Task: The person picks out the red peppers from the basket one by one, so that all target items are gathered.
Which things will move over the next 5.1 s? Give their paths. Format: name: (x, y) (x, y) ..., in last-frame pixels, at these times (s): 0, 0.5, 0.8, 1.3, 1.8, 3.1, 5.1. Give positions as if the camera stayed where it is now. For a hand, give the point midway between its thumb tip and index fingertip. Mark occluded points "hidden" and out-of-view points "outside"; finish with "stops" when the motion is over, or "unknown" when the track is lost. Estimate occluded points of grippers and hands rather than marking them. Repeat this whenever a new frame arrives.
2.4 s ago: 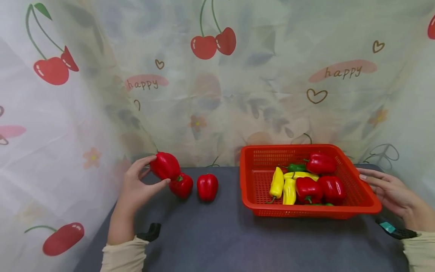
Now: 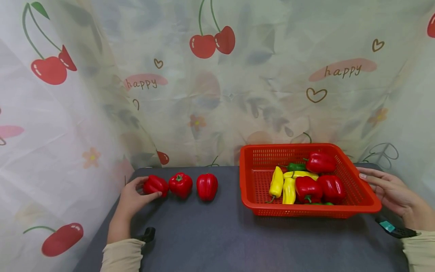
left hand: (157, 182) (158, 182) (158, 181) (158, 181) (158, 180) (171, 172) (285, 178)

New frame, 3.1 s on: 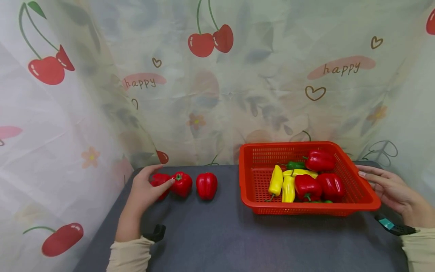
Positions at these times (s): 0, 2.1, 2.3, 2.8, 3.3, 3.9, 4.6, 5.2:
left hand: (170, 171) (285, 176) (293, 176) (305, 176) (307, 176) (305, 179) (305, 182) (303, 182)

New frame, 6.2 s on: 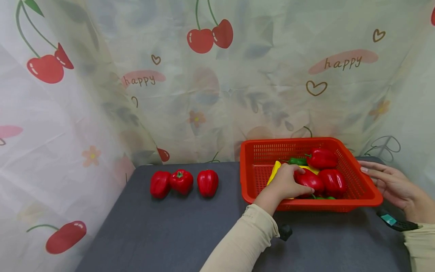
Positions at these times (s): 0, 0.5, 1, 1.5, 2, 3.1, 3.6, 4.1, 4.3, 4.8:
red bell pepper: (309, 181) (309, 179) (309, 176) (308, 169) (300, 162) (218, 165) (186, 170) (161, 167) (156, 167) (150, 172)
left hand: (306, 180) (307, 177) (306, 174) (305, 169) (294, 162) (216, 166) (186, 171) (160, 166) (155, 166) (149, 170)

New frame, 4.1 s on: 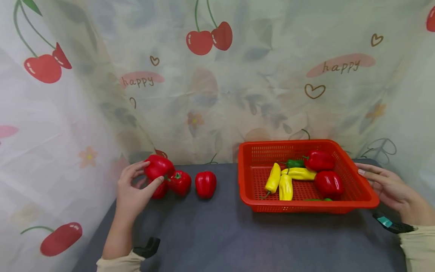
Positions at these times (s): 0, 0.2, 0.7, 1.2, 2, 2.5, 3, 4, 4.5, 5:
red bell pepper: (159, 168) (154, 169) (148, 173) (148, 177) (148, 184) (150, 188) (148, 196) (147, 202) (150, 205) (151, 206)
left hand: (158, 167) (153, 167) (147, 171) (148, 174) (148, 180) (151, 185) (148, 192) (148, 199) (150, 202) (151, 202)

